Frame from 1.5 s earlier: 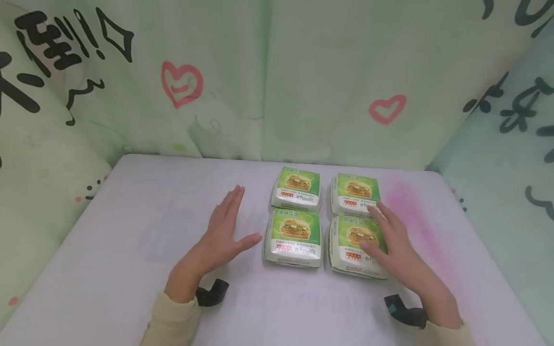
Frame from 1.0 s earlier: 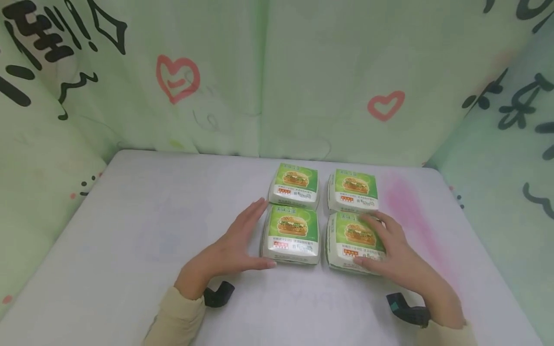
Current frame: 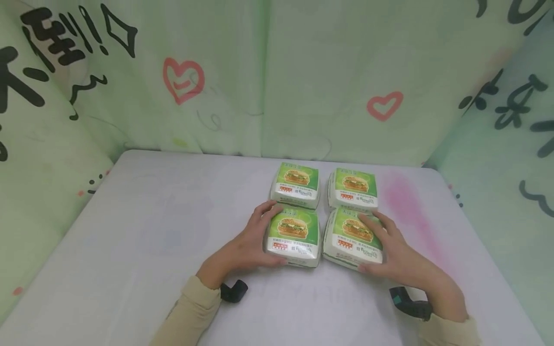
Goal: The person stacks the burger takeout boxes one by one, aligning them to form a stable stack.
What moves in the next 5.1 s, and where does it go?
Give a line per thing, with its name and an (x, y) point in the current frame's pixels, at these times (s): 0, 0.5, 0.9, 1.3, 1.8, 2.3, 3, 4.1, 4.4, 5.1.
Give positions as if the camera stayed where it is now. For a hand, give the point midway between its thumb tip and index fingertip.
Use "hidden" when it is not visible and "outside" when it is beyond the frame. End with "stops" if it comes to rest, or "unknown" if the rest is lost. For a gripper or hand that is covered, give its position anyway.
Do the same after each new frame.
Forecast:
green and white burger box: (293, 236) (277, 233) (269, 240) (268, 243) (268, 244) (269, 245) (268, 246) (267, 270) stops
green and white burger box: (353, 238) (354, 239) (354, 240) (354, 241) (353, 240) (351, 231) (323, 226) (278, 230) (276, 231) (272, 233)
left hand: (292, 232) (277, 230) (267, 235) (268, 238) (267, 237) (266, 236) (266, 230) (270, 223) (268, 224) (263, 225)
right hand: (363, 238) (364, 239) (365, 238) (365, 238) (364, 235) (362, 229) (336, 225) (294, 231) (304, 224) (300, 229)

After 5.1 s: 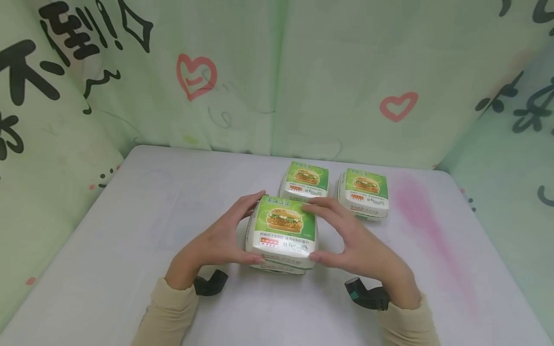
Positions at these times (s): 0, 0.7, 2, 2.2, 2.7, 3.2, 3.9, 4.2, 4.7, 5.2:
green and white burger box: (364, 193) (364, 193) (364, 193) (364, 193) (360, 196) (359, 203) (355, 210) (354, 211) (356, 211) (359, 206)
right hand: (312, 230) (324, 225) (369, 197) (369, 197) (364, 198) (365, 200) (365, 207) (364, 208) (366, 206) (370, 202)

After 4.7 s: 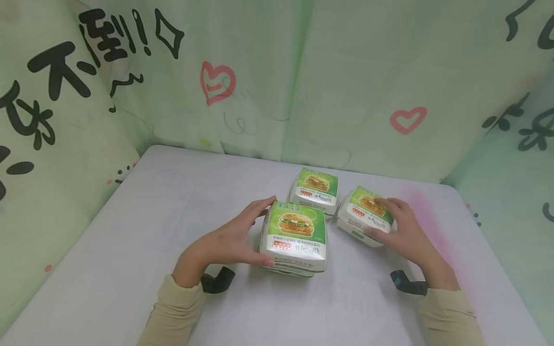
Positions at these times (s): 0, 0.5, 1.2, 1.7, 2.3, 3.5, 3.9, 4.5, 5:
green and white burger box: (294, 237) (295, 237) (295, 236) (295, 237) (296, 236) (294, 258) stops
green and white burger box: (366, 215) (371, 210) (371, 201) (371, 196) (352, 201) (308, 214) stops
right hand: (375, 213) (379, 209) (382, 200) (383, 198) (367, 200) (323, 219) (322, 219) (326, 216) (341, 201)

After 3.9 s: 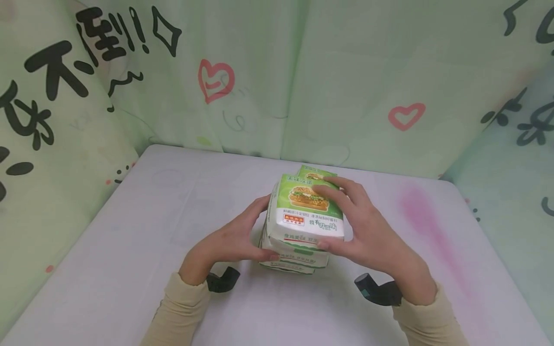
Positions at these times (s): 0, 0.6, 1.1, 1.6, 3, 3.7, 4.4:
left hand: (287, 224) (287, 225) (286, 223) (288, 224) (284, 214) (292, 211) (291, 208)
right hand: (322, 216) (325, 213) (341, 198) (356, 191) (341, 195) (332, 199) (331, 191)

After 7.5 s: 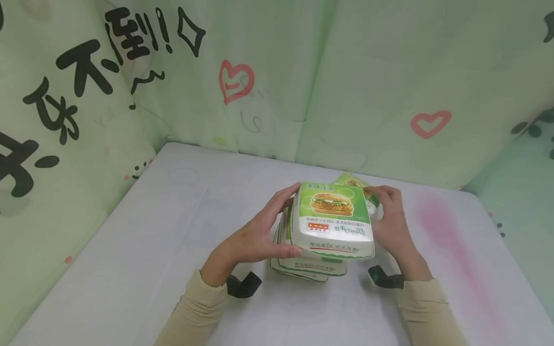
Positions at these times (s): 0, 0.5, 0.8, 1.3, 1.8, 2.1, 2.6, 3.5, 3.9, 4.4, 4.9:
green and white burger box: (332, 220) (332, 220) (332, 220) (332, 219) (332, 219) (332, 219) (332, 220) (333, 225) (331, 243) stops
green and white burger box: (355, 187) (372, 186) (374, 183) (364, 189) (366, 189) (370, 187) (391, 178) (384, 179) (355, 192) (351, 190) (350, 193)
left hand: (309, 214) (310, 213) (309, 213) (308, 212) (309, 212) (310, 212) (310, 214) (309, 219) (312, 223) (312, 231) (318, 222)
right hand: (366, 202) (385, 191) (387, 188) (376, 198) (379, 198) (386, 193) (410, 178) (406, 178) (378, 192) (374, 189) (373, 193)

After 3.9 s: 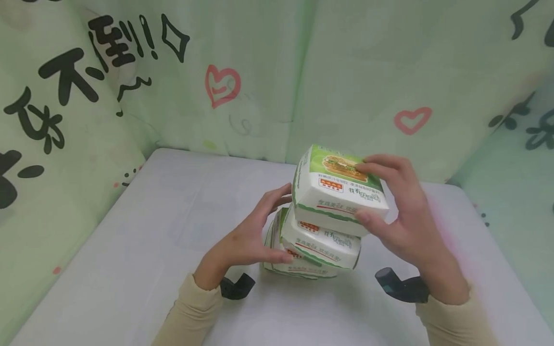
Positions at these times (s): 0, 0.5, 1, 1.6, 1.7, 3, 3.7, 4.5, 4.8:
green and white burger box: (320, 240) (319, 239) (319, 243) (314, 237) (315, 238) (328, 242) (322, 240) (308, 236) (314, 242)
green and white burger box: (340, 189) (336, 187) (336, 190) (333, 189) (334, 190) (365, 196) (351, 195) (342, 191) (337, 192)
right hand: (361, 188) (357, 185) (357, 189) (354, 190) (353, 190) (397, 194) (378, 195) (374, 192) (368, 194)

